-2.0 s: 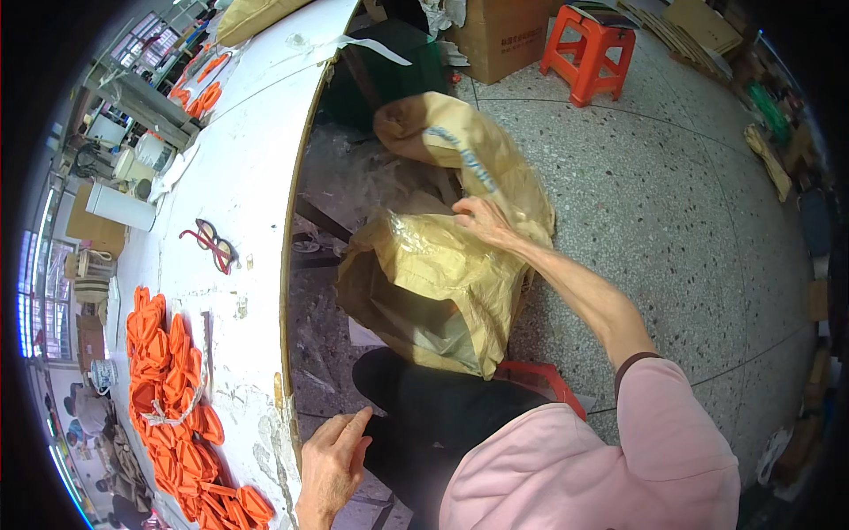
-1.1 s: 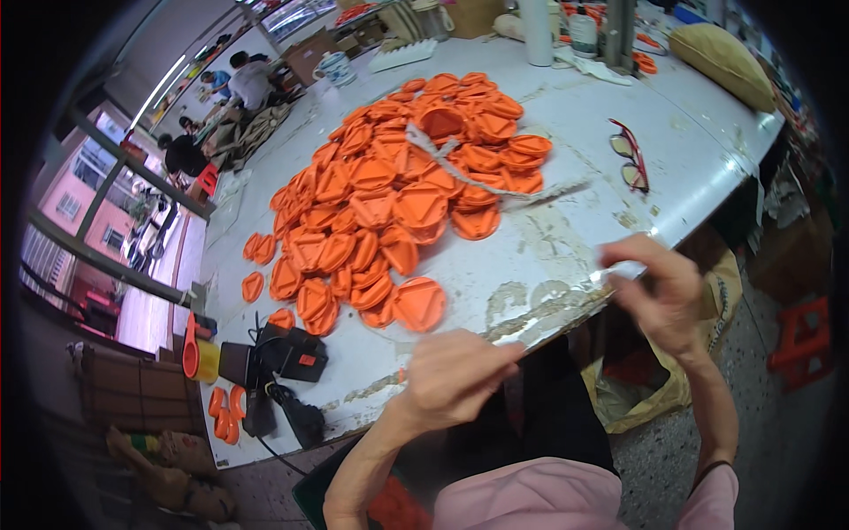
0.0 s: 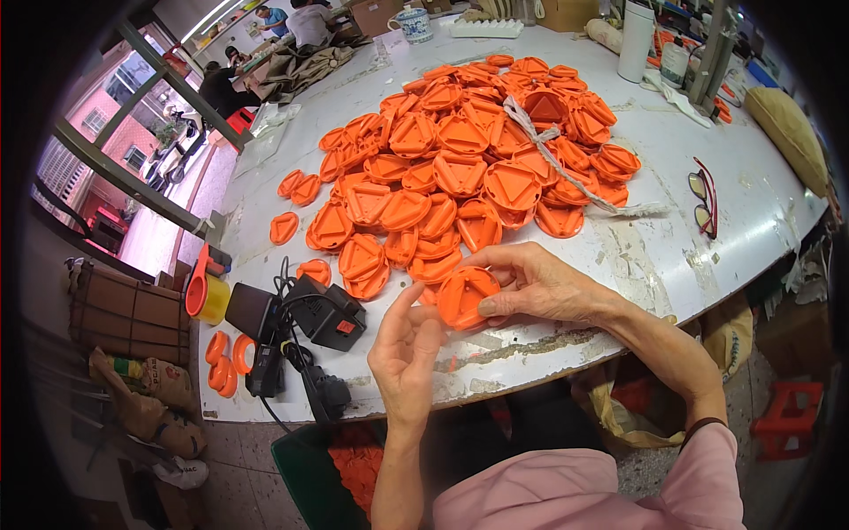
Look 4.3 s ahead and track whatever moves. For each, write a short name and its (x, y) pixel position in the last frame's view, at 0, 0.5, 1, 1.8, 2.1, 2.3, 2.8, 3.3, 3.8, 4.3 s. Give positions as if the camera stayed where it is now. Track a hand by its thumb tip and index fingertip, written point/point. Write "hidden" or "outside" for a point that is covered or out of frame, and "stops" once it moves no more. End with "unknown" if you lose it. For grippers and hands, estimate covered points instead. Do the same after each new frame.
right hand: (482, 310)/(459, 271) (489, 293)/(465, 280) (491, 291)/(469, 285) (493, 300)/(472, 274) (492, 306)/(470, 278) (494, 305)/(472, 277) (498, 304)/(473, 272) (494, 304)/(473, 273) (489, 298)/(469, 278) (490, 309)/(470, 275)

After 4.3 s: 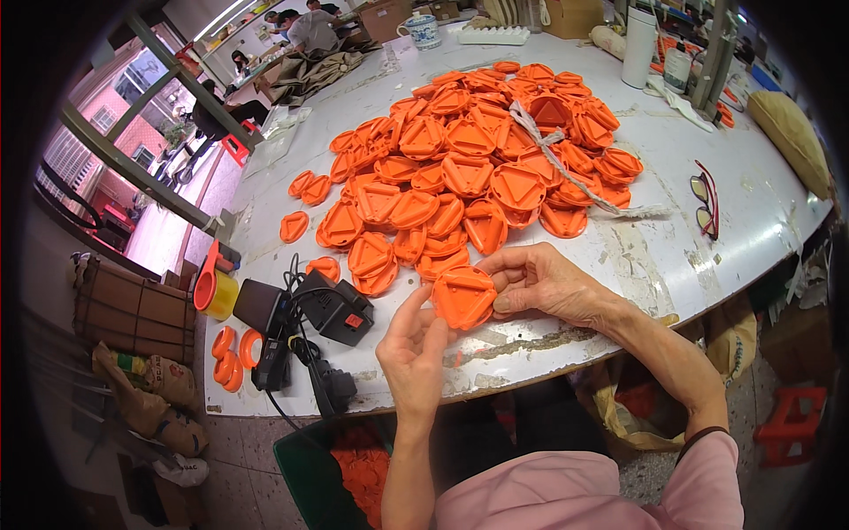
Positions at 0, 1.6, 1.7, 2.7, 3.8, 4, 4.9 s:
orange plastic disc: (464, 297) (602, 311) (631, 322) hidden hidden hidden hidden
orange plastic disc: (486, 228) (486, 228) (486, 228) (486, 228) (475, 308) stops
right hand: (496, 306)/(477, 273) (615, 315)/(592, 280) (648, 328)/(628, 291) (572, 312)/(563, 274) (502, 317)/(467, 278) (502, 310)/(471, 275) (499, 297)/(476, 279)

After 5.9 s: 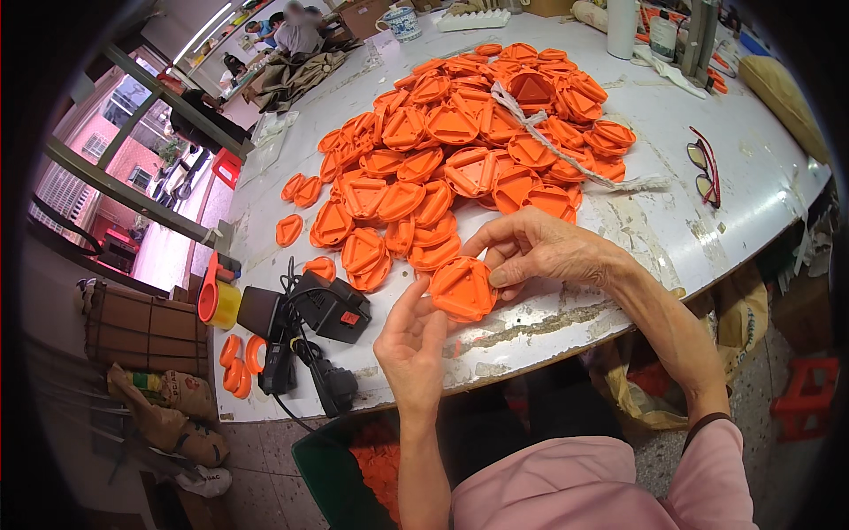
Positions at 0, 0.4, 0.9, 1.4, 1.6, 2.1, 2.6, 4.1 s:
orange plastic disc: (463, 289) (464, 290) (465, 296) (435, 437) (404, 482) hidden hidden hidden
orange plastic disc: (434, 252) (434, 252) (434, 252) (434, 252) (434, 252) (434, 252) (436, 256) (430, 308)
left hand: (441, 314)/(425, 279) (442, 311)/(426, 280) (447, 315)/(430, 283) (430, 455)/(418, 439) (413, 491)/(403, 487) (420, 483)/(414, 477) (446, 447)/(437, 431) (434, 343)/(399, 304)
right hand: (496, 285)/(468, 264) (499, 287)/(466, 267) (500, 292)/(467, 268) (502, 288)/(480, 264) (495, 283)/(480, 257) (468, 267)/(455, 249) (464, 277)/(456, 256) (465, 320)/(456, 295)

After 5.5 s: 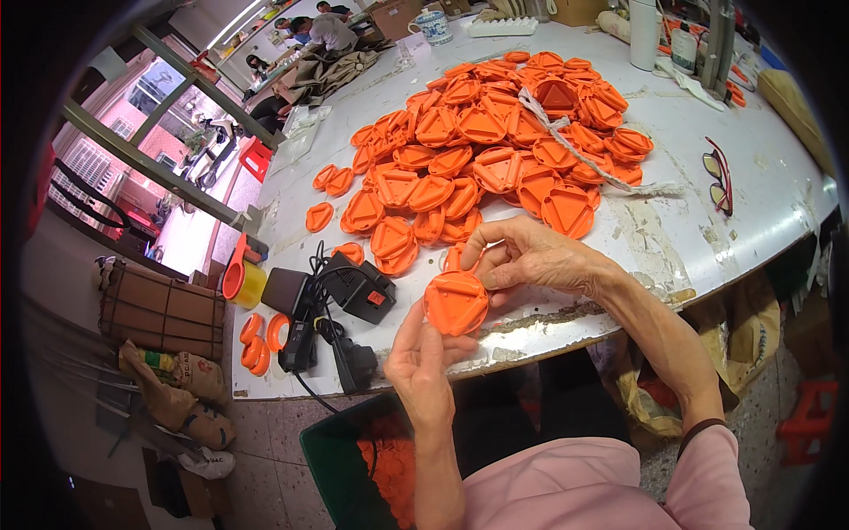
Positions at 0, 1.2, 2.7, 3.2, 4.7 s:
orange plastic disc: (456, 303) (455, 304) (461, 303) (461, 305) (425, 449)
left hand: (432, 325)/(424, 297) (432, 327)/(422, 299) (475, 335)/(427, 295) (479, 329)/(426, 294) (437, 458)/(409, 447)

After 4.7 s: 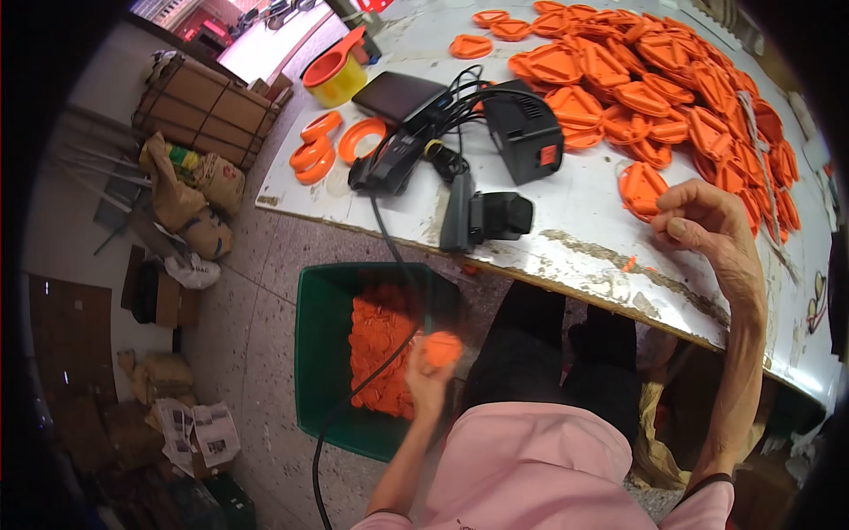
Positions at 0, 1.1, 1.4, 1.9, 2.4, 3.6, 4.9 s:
orange plastic disc: (643, 191) (643, 191) (643, 191) (660, 211) (652, 219) (650, 231) (649, 230)
left hand: (450, 366)/(426, 340) (433, 367)/(426, 350) (564, 367)/(578, 353) (613, 243)/(618, 201) (623, 246)/(611, 186) (621, 254)/(619, 190) (615, 224)/(606, 191)
right hand: (671, 227)/(662, 208) (669, 195)/(663, 180) (668, 201)/(666, 184) (659, 234)/(657, 186) (653, 248)/(646, 188) (663, 263)/(647, 194) (687, 235)/(665, 191)

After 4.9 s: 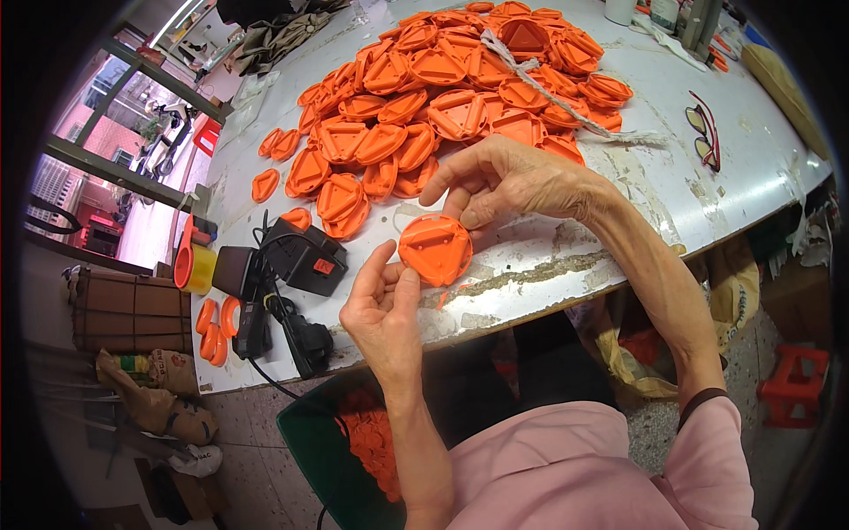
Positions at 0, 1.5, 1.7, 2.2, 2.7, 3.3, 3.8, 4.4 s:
left hand: (407, 267)/(390, 243) (417, 276)/(381, 241) (419, 278)/(384, 242) (418, 273)/(384, 242) (420, 270)/(396, 246) (429, 276)/(413, 261) (430, 275)/(420, 265) (423, 270)/(408, 246)
right hand: (466, 227)/(429, 205) (456, 233)/(424, 210) (456, 236)/(426, 216) (453, 231)/(426, 212) (449, 217)/(429, 206) (447, 217)/(424, 208) (454, 213)/(433, 209) (440, 232)/(416, 231)

